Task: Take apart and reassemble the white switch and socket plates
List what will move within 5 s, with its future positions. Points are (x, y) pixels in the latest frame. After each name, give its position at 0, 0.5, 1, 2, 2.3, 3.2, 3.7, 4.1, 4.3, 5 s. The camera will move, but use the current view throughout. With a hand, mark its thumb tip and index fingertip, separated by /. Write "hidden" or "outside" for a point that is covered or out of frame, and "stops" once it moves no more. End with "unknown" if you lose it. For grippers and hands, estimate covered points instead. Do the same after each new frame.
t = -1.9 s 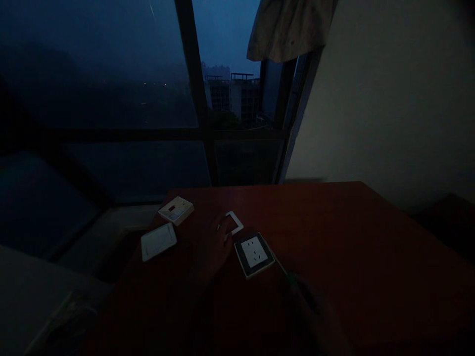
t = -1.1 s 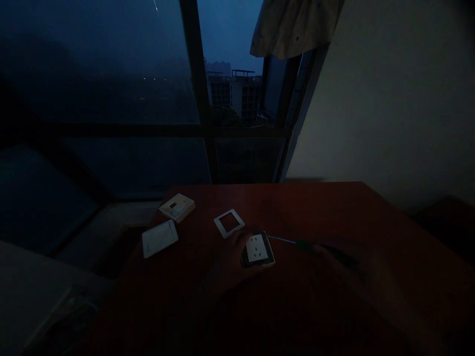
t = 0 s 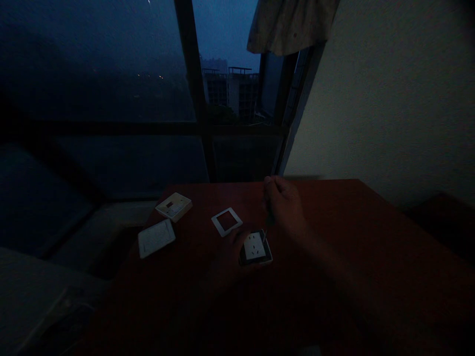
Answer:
green-handled screwdriver: (267, 210) (261, 213) (261, 218) (272, 216) (270, 220) (272, 220) stops
right hand: (269, 177)/(267, 194) (261, 179)/(256, 192) (253, 188)/(252, 204) (269, 202)/(260, 203) (264, 204)/(260, 200) (274, 227)/(256, 205) (275, 221)/(254, 201) (271, 208)/(267, 191) (277, 216)/(264, 201) (273, 206)/(275, 196)

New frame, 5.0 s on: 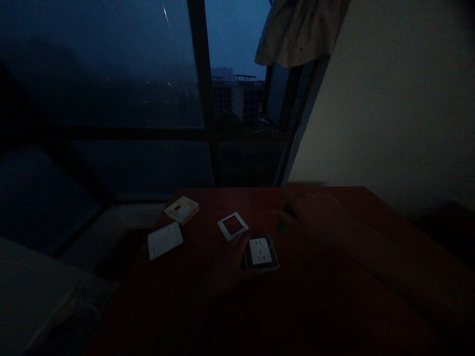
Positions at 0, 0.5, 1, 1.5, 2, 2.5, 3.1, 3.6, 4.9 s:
green-handled screwdriver: (281, 224) (282, 226) (284, 224) (283, 226) (283, 227) (285, 228) (286, 228) (285, 229) (272, 230)
right hand: (280, 212)/(282, 202) (280, 212)/(283, 206) (287, 217)/(284, 205) (288, 225)/(277, 205) (285, 223)/(277, 204) (283, 216)/(282, 212) (285, 216)/(283, 208) (287, 224)/(279, 213) (283, 225)/(279, 218)

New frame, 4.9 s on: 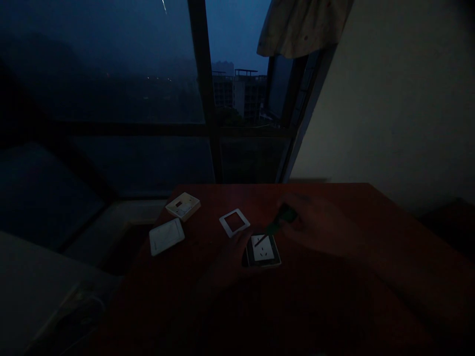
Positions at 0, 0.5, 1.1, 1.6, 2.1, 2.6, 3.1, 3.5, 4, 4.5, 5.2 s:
green-handled screwdriver: (275, 226) (300, 223) (313, 229) (308, 230) (310, 232) (311, 232) (311, 233) (313, 236) (313, 236) (307, 226) (275, 230)
left hand: (264, 272)/(256, 229) (263, 273)/(256, 230) (266, 248)/(272, 248) (276, 247)/(275, 238) (272, 247)/(271, 246) unknown
right hand: (286, 222)/(282, 215) (312, 219)/(309, 212) (323, 226)/(322, 220) (320, 227)/(318, 220) (322, 229)/(320, 224) (322, 229)/(321, 224) (322, 230)/(321, 226) (325, 233)/(323, 230) (327, 233)/(323, 229) (319, 221)/(316, 216) (280, 224)/(284, 219)

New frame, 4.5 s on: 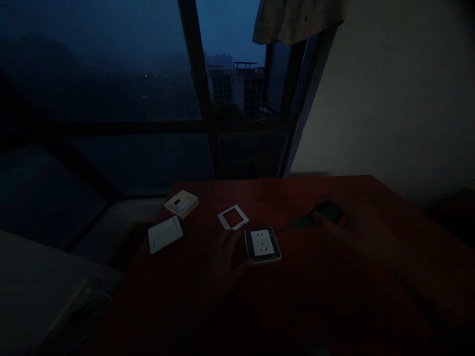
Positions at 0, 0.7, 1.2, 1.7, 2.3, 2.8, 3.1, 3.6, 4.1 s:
green-handled screwdriver: (305, 221) (272, 226) (255, 222) (260, 222) (261, 221) (267, 218) stops
left hand: (246, 259)/(241, 231) (262, 260)/(251, 227) stops
right hand: (317, 216)/(315, 210) (277, 220)/(281, 215) (246, 215)/(249, 208) (256, 201)/(267, 207) (257, 206)/(264, 204) (265, 202)/(274, 203) (267, 201)/(276, 202) (270, 202)/(279, 203) (268, 204)/(278, 204)

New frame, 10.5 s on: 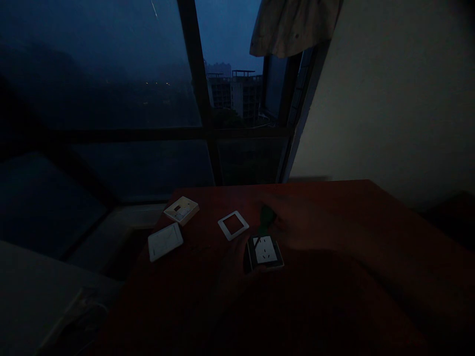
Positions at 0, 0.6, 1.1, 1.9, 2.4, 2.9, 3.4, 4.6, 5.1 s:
green-handled screwdriver: (264, 227) (264, 227) (264, 228) (265, 226) (265, 225) (271, 223) (290, 224) (272, 234) (268, 232)
left hand: (262, 268)/(252, 233) (262, 267)/(253, 232) (263, 267)/(252, 233) (263, 267)/(252, 233) (251, 254)/(254, 251) (253, 250)/(256, 248) (251, 251)/(254, 250) (260, 266)/(256, 232) (260, 265)/(255, 232)
right hand: (268, 225)/(257, 210) (265, 220)/(261, 206) (262, 220)/(262, 208) (265, 225)/(259, 207) (269, 229)/(254, 216) (276, 216)/(266, 205) (297, 216)/(290, 204) (277, 231)/(269, 222) (272, 235)/(259, 218)

